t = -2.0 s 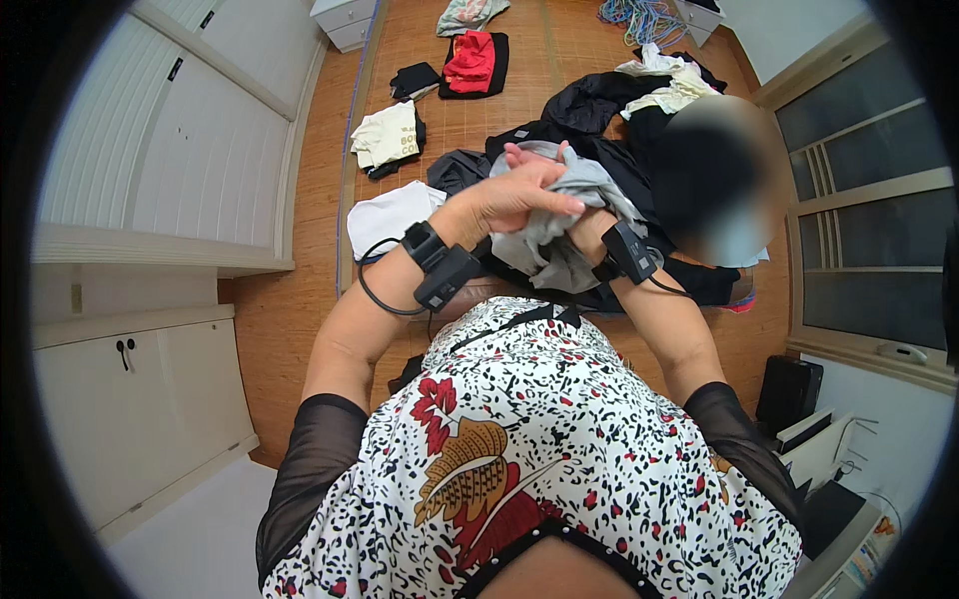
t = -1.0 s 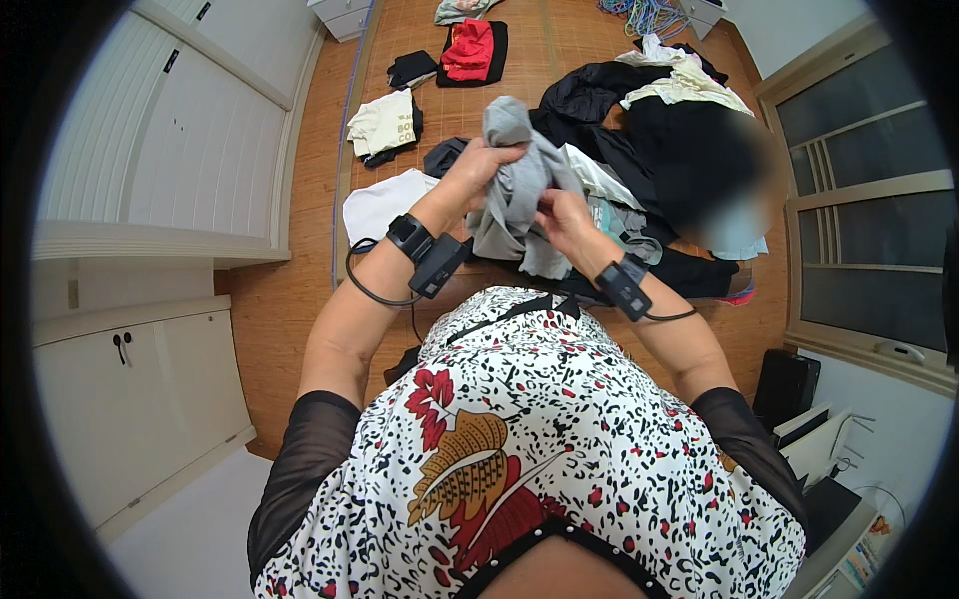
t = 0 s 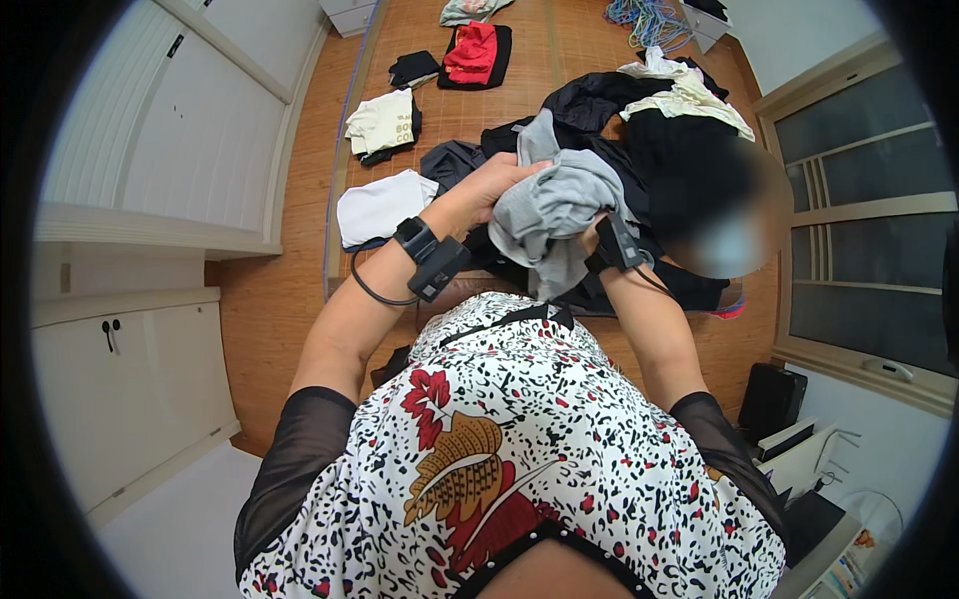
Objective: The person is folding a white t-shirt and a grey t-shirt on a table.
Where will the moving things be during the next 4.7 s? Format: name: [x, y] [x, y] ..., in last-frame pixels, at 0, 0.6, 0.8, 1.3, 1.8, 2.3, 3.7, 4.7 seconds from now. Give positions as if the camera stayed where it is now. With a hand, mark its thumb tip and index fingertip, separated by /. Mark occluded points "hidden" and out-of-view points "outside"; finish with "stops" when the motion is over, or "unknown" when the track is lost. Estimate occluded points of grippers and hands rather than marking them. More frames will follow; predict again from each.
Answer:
grey t-shirt with fish print: [554, 204] [556, 204] [551, 210] [568, 222] [574, 171] [511, 190] [468, 143] [488, 168]
left hand: [551, 165]/[556, 167] [554, 156]/[571, 171] [550, 143]/[559, 171] [415, 155]/[428, 171] [496, 123]/[500, 97] [500, 120]/[509, 120] [432, 21]/[443, 21] [347, 155]/[348, 153]
right hand: [540, 182]/[542, 172] [549, 177]/[545, 157] [530, 180]/[525, 159] [642, 218]/[634, 196] [589, 120]/[571, 117] [562, 152]/[555, 154] [525, 203]/[522, 178] [618, 80]/[611, 73]

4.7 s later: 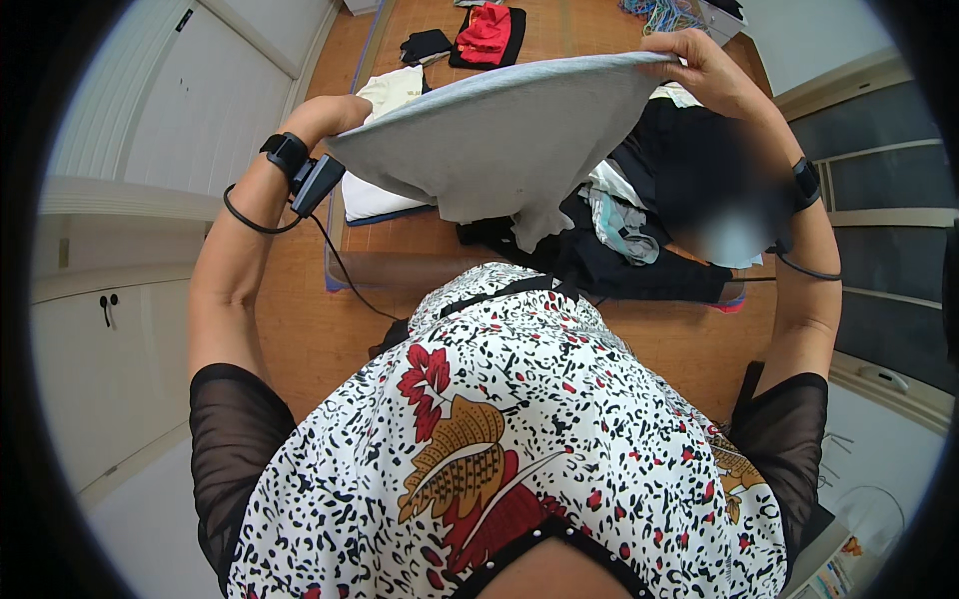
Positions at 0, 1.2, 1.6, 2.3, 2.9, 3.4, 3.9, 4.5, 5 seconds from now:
grey t-shirt with fish print: [502, 142] [514, 64] [508, 40] [536, 59] [531, 55] [544, 18] [540, 97] [543, 31] [547, 170]
left hand: [359, 125]/[359, 124] [324, 7]/[317, 24] outside outside [292, 3]/[303, 0] [246, 6]/[246, 20] [198, 69]/[196, 79] outside [376, 223]/[365, 232]
right hand: [638, 65]/[631, 58] outside outside [802, 16]/[794, 11] [782, 16]/[772, 15] [814, 31]/[799, 18] [829, 120]/[825, 123] [820, 32]/[809, 31] [705, 239]/[698, 237]

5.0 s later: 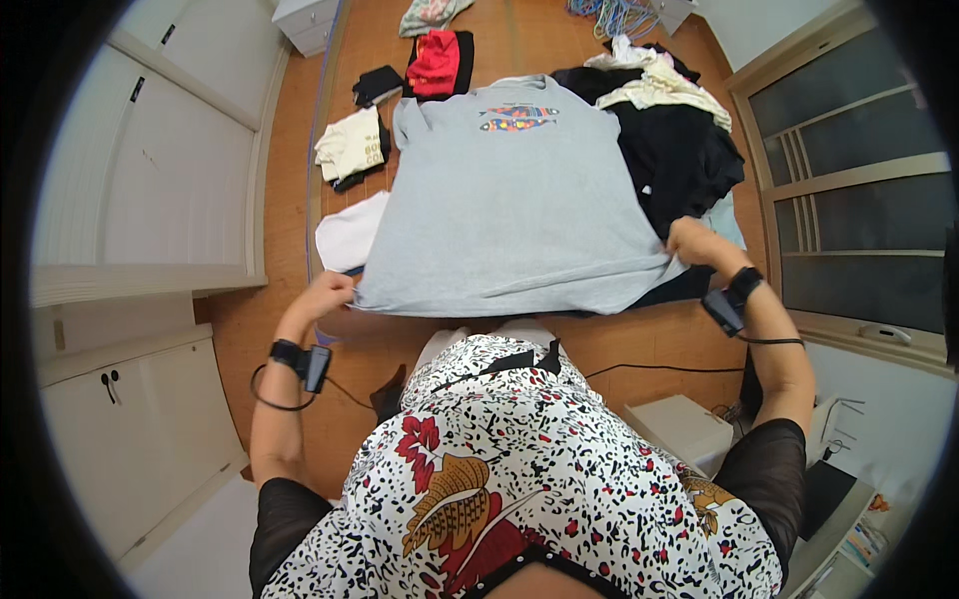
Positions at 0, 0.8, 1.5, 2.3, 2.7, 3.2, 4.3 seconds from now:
grey t-shirt with fish print: [512, 207] [497, 220] [488, 223] [472, 208] [471, 209] [485, 211] [510, 209]
left hand: [350, 289]/[341, 299] [388, 198]/[393, 204] [420, 169]/[410, 173] [389, 151]/[395, 144] [387, 151]/[385, 159] [405, 171]/[403, 157] [445, 139]/[449, 131]
right hand: [684, 249]/[677, 248] [567, 214]/[560, 217] [469, 143]/[477, 141] [475, 120]/[469, 126] [480, 122]/[475, 125] [472, 133]/[469, 133] [635, 138]/[640, 140]

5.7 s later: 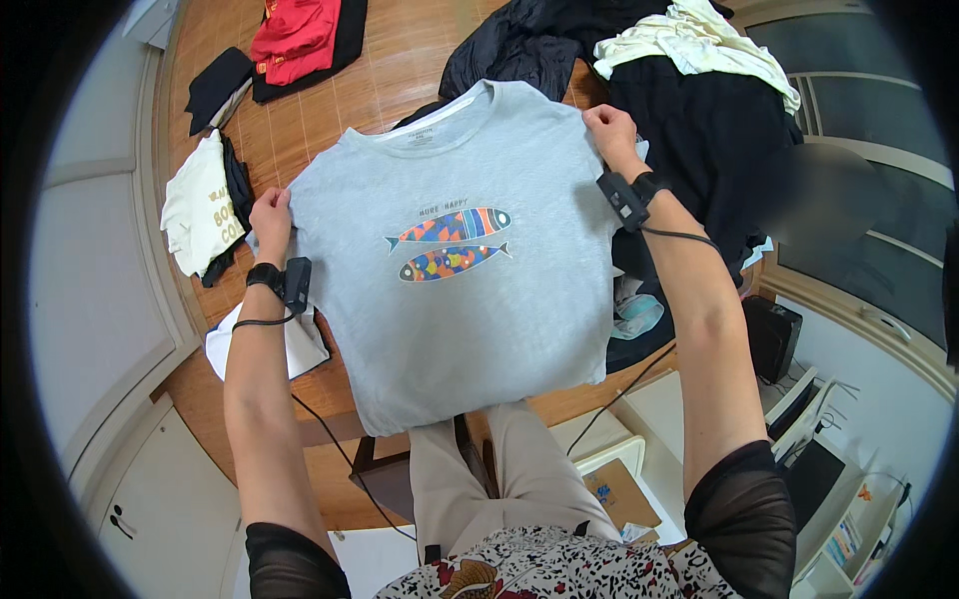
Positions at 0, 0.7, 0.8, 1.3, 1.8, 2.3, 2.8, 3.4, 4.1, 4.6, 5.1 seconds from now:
grey t-shirt with fish print: [465, 262] [455, 270] [459, 285] [454, 371] outside hidden hidden hidden hidden hidden hidden
left hand: [287, 187]/[284, 192] [269, 182]/[264, 183] [252, 180]/[246, 179] [80, 233]/[91, 218] unknown
right hand: [586, 105]/[589, 111] [581, 97]/[587, 90] [597, 100]/[600, 101] [850, 92]/[840, 88] unknown

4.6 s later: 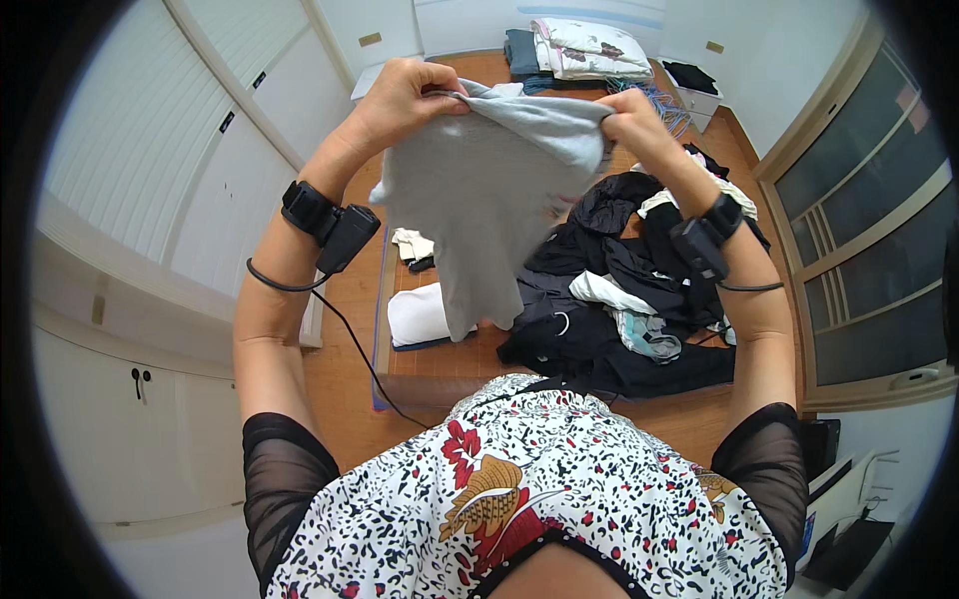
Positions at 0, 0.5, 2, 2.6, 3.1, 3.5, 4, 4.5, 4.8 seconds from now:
grey t-shirt with fish print: [482, 195] [491, 216] [496, 267] [507, 267] [492, 259] [479, 252] [497, 239] [522, 220] [541, 222]
left hand: [464, 99]/[461, 95] [508, 139]/[505, 127] [469, 198]/[489, 187] [471, 209]/[487, 195] [490, 185]/[492, 173] [490, 164]/[483, 150] [482, 175]/[478, 162] [482, 174]/[471, 170] [479, 167]/[480, 162]
right hand: [603, 130]/[580, 126] [501, 159]/[484, 112] [526, 214]/[513, 219] [553, 231]/[551, 225] [527, 240]/[584, 225] [516, 201]/[543, 195] [579, 162]/[587, 149] [585, 117]/[575, 112] [579, 158]/[580, 127]

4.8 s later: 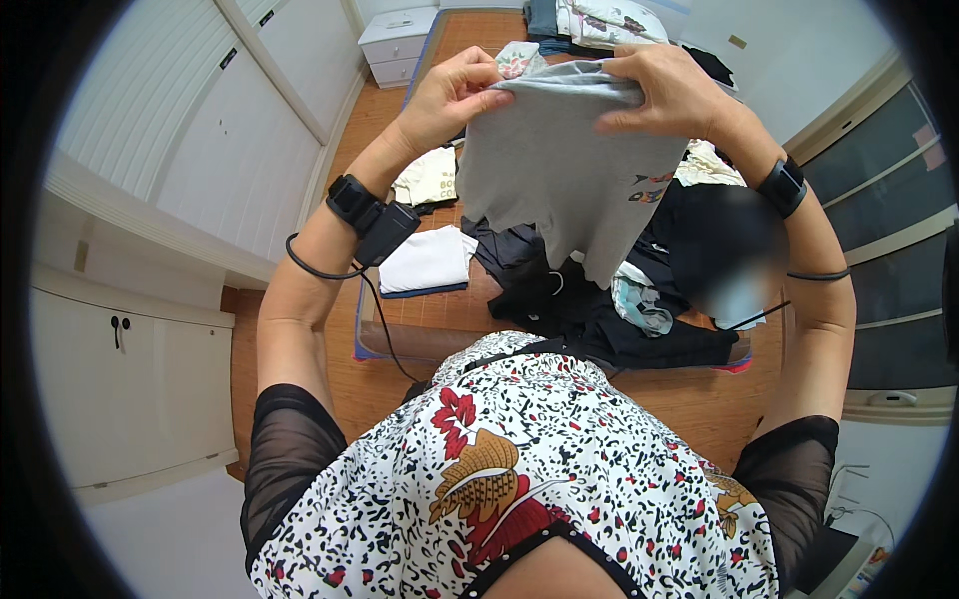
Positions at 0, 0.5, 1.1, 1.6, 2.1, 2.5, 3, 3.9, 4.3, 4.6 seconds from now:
grey t-shirt with fish print: [566, 165] [594, 182] [537, 127] [512, 122] [442, 154] [464, 193] [530, 268] [499, 280] [503, 278] [501, 293]
left hand: [508, 100]/[509, 96] [544, 202]/[542, 190] [413, 59]/[409, 60] [364, 44]/[362, 39] [280, 99]/[287, 86] [397, 63]/[399, 58] [538, 192]/[541, 182] [586, 269]/[589, 258] [533, 261]/[545, 244] [503, 264]/[509, 253]
right hand: [613, 106]/[617, 78] [636, 90]/[630, 78] [660, 72]/[666, 68] [633, 20]/[633, 20] [479, 78]/[479, 73] [555, 150]/[540, 151] [609, 270]/[609, 274] [611, 240]/[600, 244] [580, 260]/[585, 255] [569, 267]/[585, 269]

